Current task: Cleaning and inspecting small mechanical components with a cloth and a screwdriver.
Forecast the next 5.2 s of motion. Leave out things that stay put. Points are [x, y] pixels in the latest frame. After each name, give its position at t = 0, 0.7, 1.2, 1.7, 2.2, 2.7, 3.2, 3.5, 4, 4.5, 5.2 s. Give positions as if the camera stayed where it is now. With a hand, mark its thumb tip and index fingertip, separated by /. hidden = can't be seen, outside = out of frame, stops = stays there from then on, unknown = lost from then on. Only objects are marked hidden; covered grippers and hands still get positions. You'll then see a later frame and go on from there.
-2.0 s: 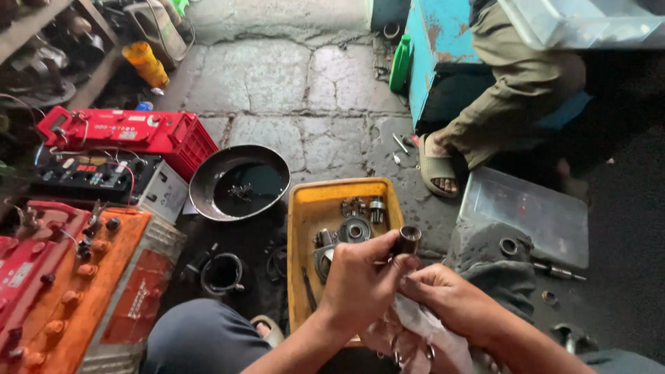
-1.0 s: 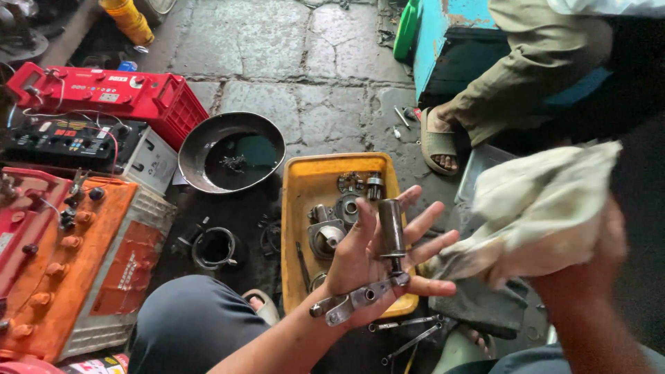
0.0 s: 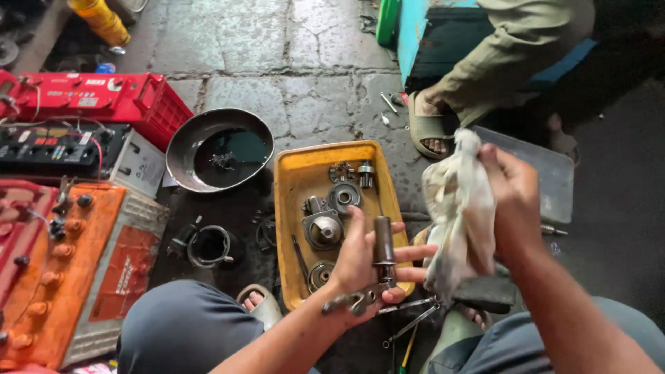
metal fork lever with cylindrical plunger: [383, 274] [390, 238] [368, 193] [396, 209] [431, 182] [405, 168] [380, 194] [378, 232] [378, 225] [398, 220] [390, 222]
stained white cloth: [459, 216] [457, 224] [378, 265] [414, 226] [422, 233] [449, 215] [434, 238] [430, 244] [502, 193] [453, 220] [455, 214]
left hand: [346, 204]/[403, 225] [391, 203]/[399, 233] [360, 190]/[377, 229] [346, 172]/[395, 207] [390, 214]/[391, 181] [424, 284]/[444, 255] [385, 202]/[398, 221] [372, 195]/[403, 208] [371, 203]/[398, 236] [413, 241]/[392, 260] [398, 256]/[375, 262]
right hand: [478, 153]/[457, 159] [468, 162]/[451, 164] [380, 291]/[372, 219] [403, 250]/[403, 207] [423, 198]/[415, 189] [464, 169]/[434, 175] [450, 189]/[414, 211] [422, 215]/[411, 214] [535, 144]/[520, 143] [452, 205]/[449, 192] [453, 166]/[444, 165]

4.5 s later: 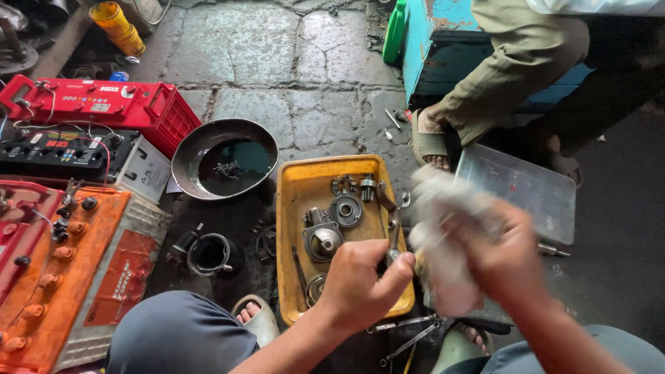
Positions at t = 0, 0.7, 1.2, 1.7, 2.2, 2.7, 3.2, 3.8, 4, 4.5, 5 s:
metal fork lever with cylindrical plunger: [394, 237] [386, 239] [397, 257] [396, 256] [387, 248] [392, 249] [395, 253] [398, 269] [398, 273] [401, 284] [401, 292]
stained white cloth: [447, 237] [449, 231] [426, 284] [426, 281] [413, 294] [457, 251] [439, 233] [420, 252] [421, 244] [426, 262] [429, 264]
left hand: [409, 257]/[388, 276] [395, 272]/[372, 279] [397, 294]/[377, 294] [388, 289]/[371, 293] [380, 298]/[372, 297] [390, 288]/[371, 290] [395, 291]/[374, 291] [392, 293]/[374, 296] [383, 279]/[382, 281] [378, 300]/[370, 301] [373, 297]/[365, 297]
right hand: [446, 223]/[443, 210] [446, 186]/[437, 185] [399, 252]/[397, 261] [403, 243]/[406, 263] [381, 266]/[377, 268] [426, 235]/[432, 239] [433, 211]/[427, 219] [404, 224]/[397, 228] [410, 218]/[407, 236] [415, 225]/[411, 233] [412, 227]/[405, 238]

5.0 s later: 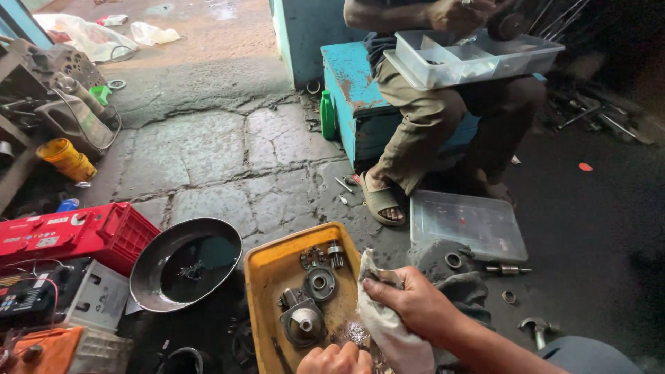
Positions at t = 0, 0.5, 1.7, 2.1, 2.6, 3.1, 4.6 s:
metal fork lever with cylindrical plunger: [378, 355] [379, 363] [362, 335] [358, 323] [358, 335] [365, 322] [349, 343]
stained white cloth: [391, 320] [394, 320] [415, 264] [420, 264] [387, 297] [400, 313] [421, 320]
left hand: [355, 369]/[346, 371] [368, 370]/[349, 373] [365, 352]/outside [346, 346]/outside [335, 349]/outside [368, 331]/[384, 337] [338, 318]/[374, 319]
right hand: [366, 287]/[365, 298] [367, 291]/[374, 310] [412, 233]/[409, 248] [416, 231]/[410, 239] [379, 290]/[378, 302] [384, 265]/[375, 283] [399, 289]/[389, 286]

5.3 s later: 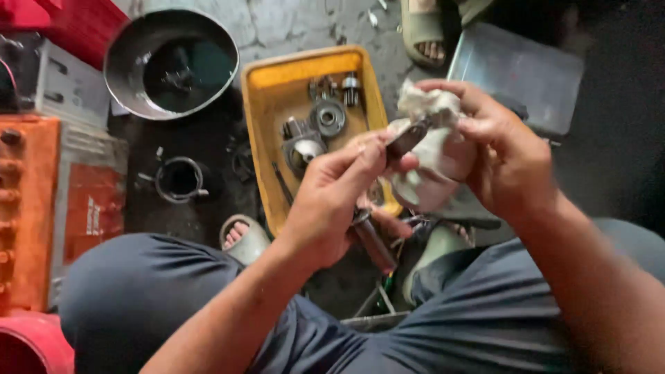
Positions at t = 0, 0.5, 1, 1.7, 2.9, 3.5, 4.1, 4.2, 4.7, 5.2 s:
metal fork lever with cylindrical plunger: [379, 182] [337, 177] [329, 190] [336, 175] [408, 189] [410, 191] [414, 195] [417, 197] [435, 213] [425, 207]
stained white cloth: [431, 151] [382, 164] [355, 156] [376, 152] [433, 242] [427, 237] [430, 242] [433, 243] [442, 251] [444, 251]
yellow screwdriver with green handle: [395, 267] [395, 267] [396, 276] [563, 238] [558, 238] [513, 234] [511, 245] [506, 247] [522, 249] [532, 249]
left hand: [367, 145]/[402, 149] [327, 126]/[367, 134] [316, 100]/[351, 112] [316, 97]/[362, 109] [393, 189]/[433, 207] [394, 193]/[429, 208] [399, 197]/[436, 211] [400, 198]/[435, 210] [416, 213]/[447, 223] [408, 208]/[438, 224]
right hand: [466, 121]/[418, 93] [422, 175]/[416, 200] [388, 267]/[392, 256] [570, 251]/[552, 265] [537, 221]/[519, 194] [490, 235]/[483, 198] [494, 225]/[484, 208] [488, 226]/[480, 209] [492, 245]/[486, 210] [516, 254]/[504, 218]

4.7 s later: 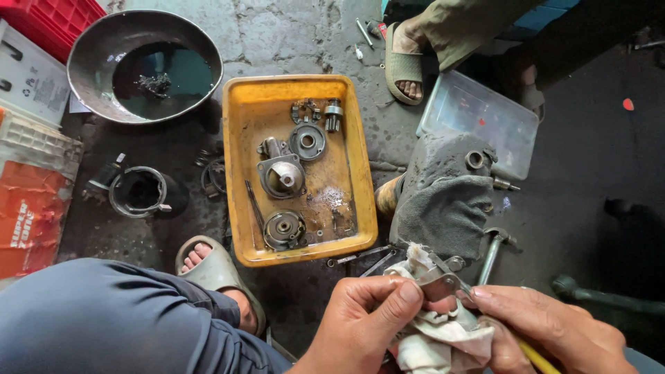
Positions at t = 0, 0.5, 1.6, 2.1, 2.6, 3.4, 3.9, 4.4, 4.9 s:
metal fork lever with cylindrical plunger: [432, 289] [420, 278] [442, 319] [400, 264] [420, 287] [416, 279] [417, 280] [411, 266] [406, 276]
stained white cloth: [439, 335] [439, 332] [443, 322] [406, 296] [429, 320] [423, 320] [422, 321] [419, 312] [426, 343]
yellow screwdriver with green handle: [532, 353] [541, 353] [541, 333] [423, 350] [592, 341] [602, 327] [543, 358] [510, 328] hidden
left hand: [413, 288]/[442, 299] [404, 279]/[432, 297] [446, 335]/[449, 326] [388, 267]/[416, 274] [421, 305]/[428, 297] [414, 292]/[424, 297] [407, 284]/[429, 291] [407, 283]/[421, 294] [397, 280]/[424, 300]
right hand: [488, 329]/[485, 291] [512, 342]/[504, 304] [558, 356]/[550, 326] [456, 350]/[457, 346] [551, 313]/[524, 287] [553, 303]/[525, 281] [497, 321]/[489, 294] [505, 345]/[505, 314] outside

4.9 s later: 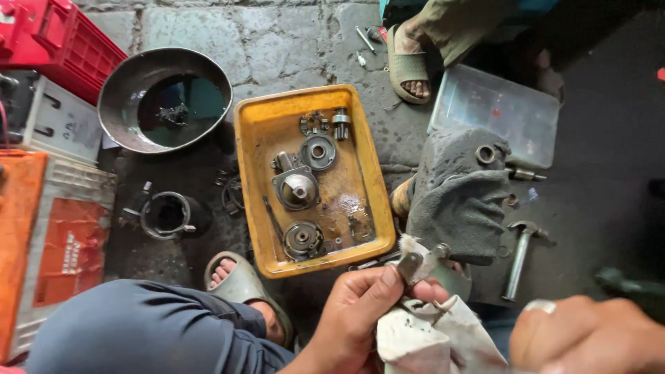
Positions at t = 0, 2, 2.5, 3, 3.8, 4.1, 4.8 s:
metal fork lever with cylindrical plunger: [408, 270] hidden hidden [410, 259] [396, 267] stops
stained white cloth: [431, 335] hidden hidden [437, 284] [374, 246] [357, 241] [358, 239]
yellow screwdriver with green handle: hidden [534, 291] [553, 285] [608, 304] [478, 282] [482, 282] [471, 284]
right hand: outside/[555, 368] [502, 271]/[495, 259] [519, 266]/[514, 252] [551, 266]/[532, 249] [484, 303]/[488, 277] [503, 327]/[486, 284] [489, 328]/[471, 290]

